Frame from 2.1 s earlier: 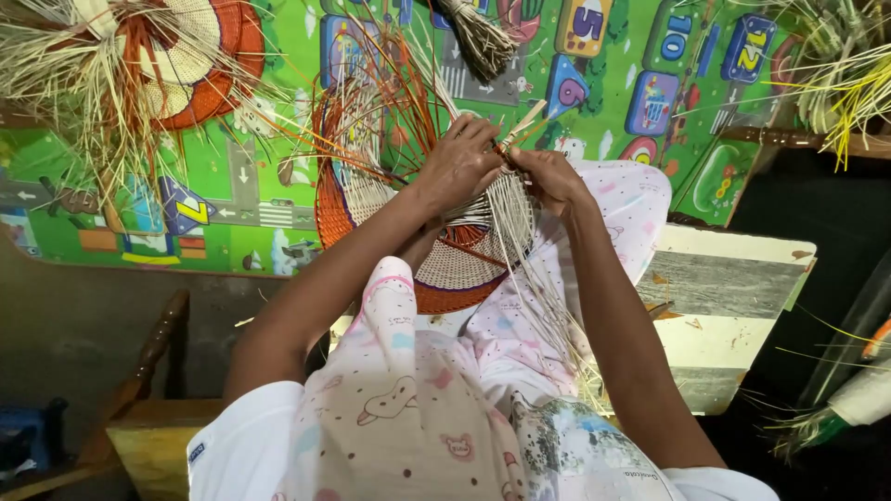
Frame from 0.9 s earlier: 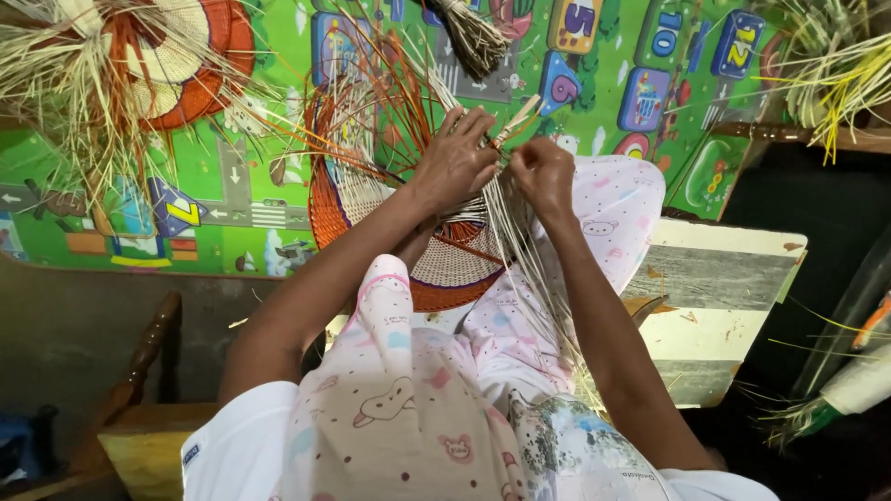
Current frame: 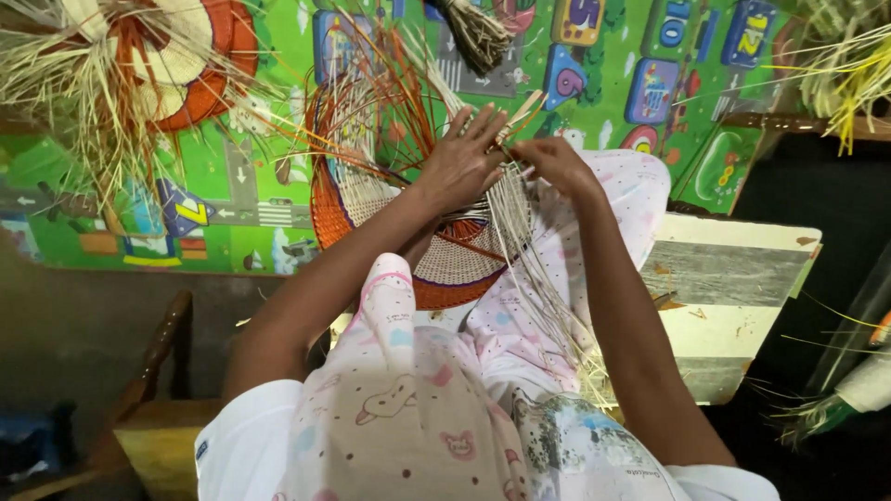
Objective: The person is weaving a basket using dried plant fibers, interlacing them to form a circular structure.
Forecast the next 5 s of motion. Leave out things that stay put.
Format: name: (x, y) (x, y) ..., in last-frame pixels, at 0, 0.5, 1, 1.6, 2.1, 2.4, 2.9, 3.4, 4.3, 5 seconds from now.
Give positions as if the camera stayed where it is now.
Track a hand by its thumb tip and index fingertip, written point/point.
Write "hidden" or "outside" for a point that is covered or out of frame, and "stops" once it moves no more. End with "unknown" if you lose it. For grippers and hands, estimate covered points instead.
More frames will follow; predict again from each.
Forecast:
left hand: (500, 171)/(495, 158) (499, 167)/(495, 158) (503, 167)/(498, 159) (500, 169)/(496, 156) (496, 170)/(492, 153) (502, 159)/(490, 169) (493, 159)/(494, 166) (515, 159)/(508, 164) (501, 145)/(494, 139) (493, 145)/(485, 134)
right hand: (517, 148)/(514, 156) (510, 148)/(507, 150) (518, 146)/(509, 143) (514, 148)/(513, 154) (507, 146)/(512, 152) (509, 159)/(506, 158) (515, 146)/(518, 149) (533, 147)/(534, 159) (587, 181)/(591, 175) (502, 146)/(507, 147)

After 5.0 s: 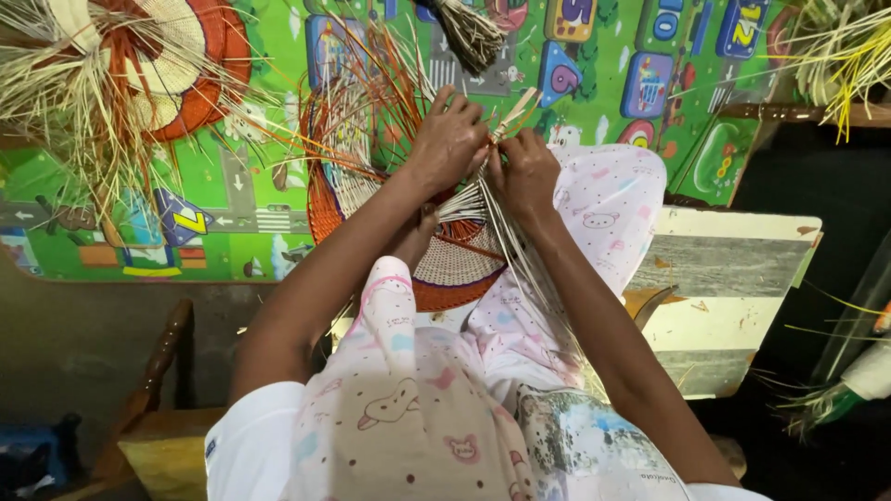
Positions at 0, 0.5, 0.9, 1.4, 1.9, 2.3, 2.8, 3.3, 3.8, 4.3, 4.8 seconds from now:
left hand: (486, 148)/(478, 138) (487, 151)/(476, 135) (475, 112)/(446, 119) (498, 139)/(491, 135) (493, 150)/(485, 144) (485, 137)/(481, 145) (484, 181)/(488, 174) (506, 159)/(473, 154) (487, 149)/(482, 144) (482, 170)/(481, 116) (495, 166)/(483, 109)
right hand: (496, 149)/(501, 150) (506, 147)/(507, 153) (574, 143)/(575, 133) (688, 267)/(689, 276) (500, 173)/(503, 166) (505, 154)/(504, 166) (614, 144)/(601, 134) (519, 157)/(520, 160) (505, 156)/(504, 168) (520, 114)/(506, 125) (546, 137)/(538, 145)

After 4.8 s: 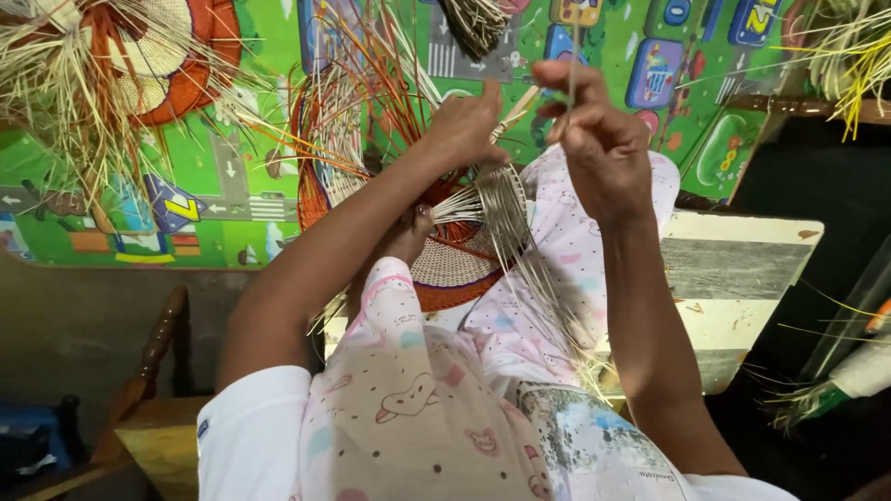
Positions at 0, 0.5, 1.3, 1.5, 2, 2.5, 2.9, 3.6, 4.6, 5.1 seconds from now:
left hand: (502, 161)/(492, 102) (509, 139)/(502, 130) (407, 207)/(411, 218) (336, 252)/(346, 258) (459, 198)/(459, 202) (482, 185)/(475, 150) (468, 165)/(475, 181) (482, 174)/(476, 176) (474, 172)/(481, 171) (482, 163)/(478, 165)
right hand: (564, 138)/(555, 145) (563, 91)/(572, 98) (510, 151)/(510, 155) (505, 147)/(507, 149) (476, 200)/(468, 186) (486, 147)/(485, 147) (490, 174)/(499, 175) (503, 165)/(508, 162) (487, 170)/(496, 167) (492, 146)/(500, 142)

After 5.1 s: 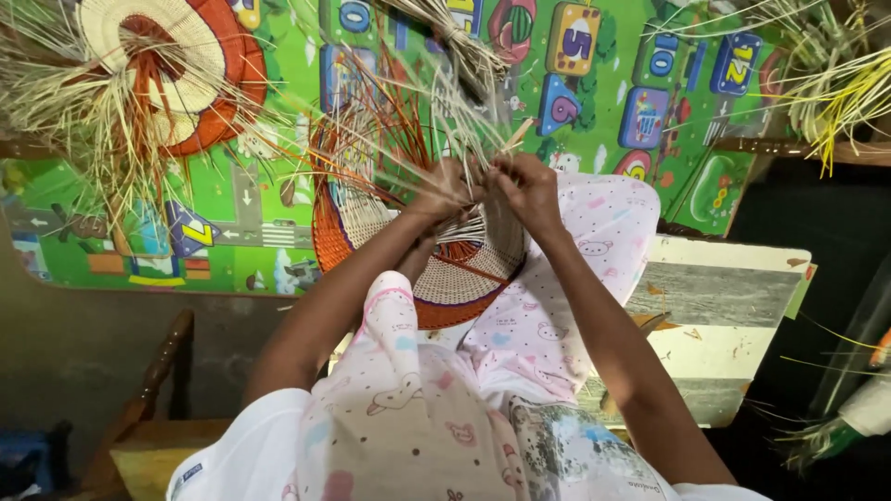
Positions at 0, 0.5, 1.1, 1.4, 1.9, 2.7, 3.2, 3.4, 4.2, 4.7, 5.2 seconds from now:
left hand: (480, 190)/(476, 192) (493, 182)/(468, 189) (476, 185)/(465, 184) (488, 180)/(470, 182) (487, 191)/(479, 201) (496, 197)/(481, 199) (447, 102)/(443, 124) (406, 50)/(392, 65) (493, 170)/(489, 172) (469, 162)/(471, 178) (494, 193)/(490, 189)
right hand: (489, 174)/(497, 171) (488, 176)/(490, 175) (496, 167)/(501, 166) (497, 198)/(502, 195) (496, 191)/(498, 187) (509, 164)/(507, 178) (482, 236)/(492, 244) (562, 333)/(586, 339) (522, 191)/(516, 185) (499, 177)/(509, 195) (645, 106)/(639, 113)

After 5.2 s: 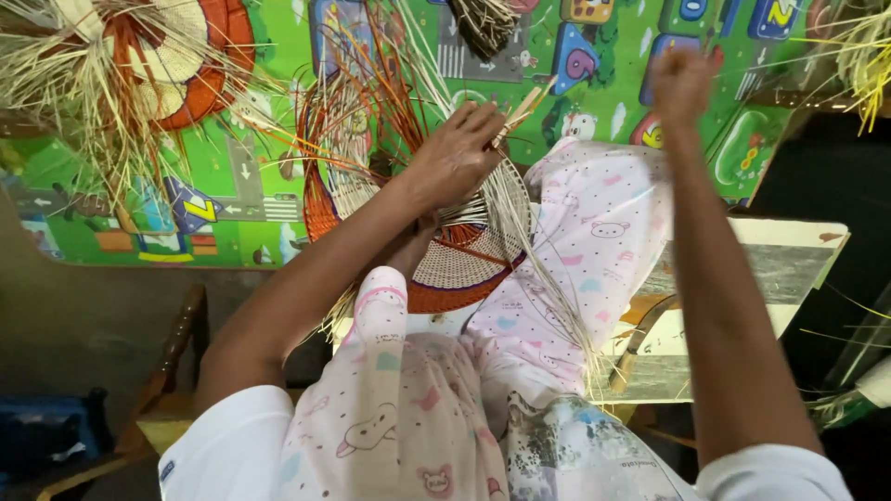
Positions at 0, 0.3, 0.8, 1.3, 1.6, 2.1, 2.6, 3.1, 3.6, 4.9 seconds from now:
left hand: (490, 167)/(486, 163) (486, 164)/(487, 161) (478, 176)/(487, 163) (503, 155)/(479, 165) (485, 155)/(475, 145) (500, 147)/(503, 133) (490, 134)/(482, 145) (505, 102)/(498, 114) (491, 156)/(497, 116) (507, 123)/(499, 153)
right hand: (667, 55)/(660, 65) (514, 148)/(529, 172) (692, 52)/(671, 57) (532, 139)/(531, 142) (513, 139)/(507, 138) (505, 155)/(499, 157) (541, 114)/(539, 117) (499, 210)/(490, 223) (507, 150)/(510, 151) (586, 88)/(582, 105)

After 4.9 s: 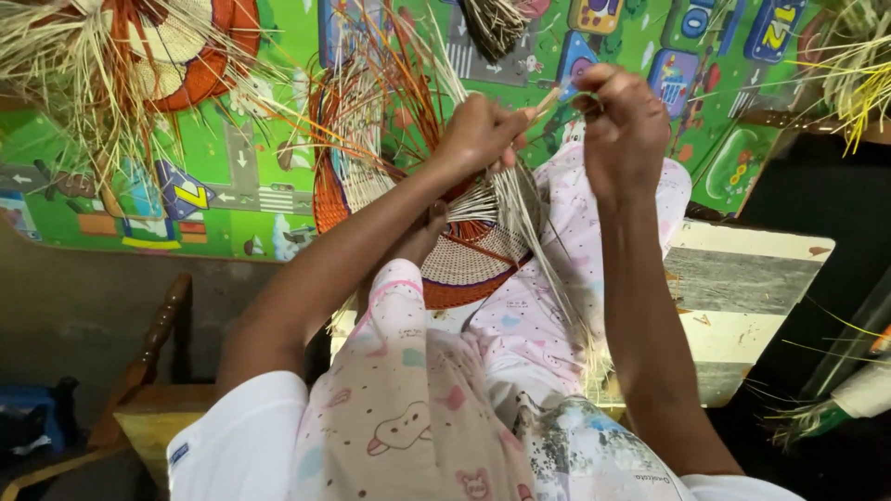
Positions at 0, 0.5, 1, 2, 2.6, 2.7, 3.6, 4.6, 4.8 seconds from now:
left hand: (525, 120)/(515, 150) (483, 179)/(478, 182) (451, 193)/(460, 184) (482, 175)/(478, 164) (491, 169)/(487, 170) (491, 167)/(486, 169) (487, 188)/(497, 175) (395, 230)/(395, 224) (489, 158)/(487, 153)
right hand: (614, 88)/(611, 104) (524, 139)/(524, 135) (501, 162)/(496, 163) (491, 169)/(499, 166) (491, 174)/(501, 176) (494, 172)/(498, 174) (534, 161)/(525, 144) (542, 183)/(538, 166) (523, 220)/(533, 212)

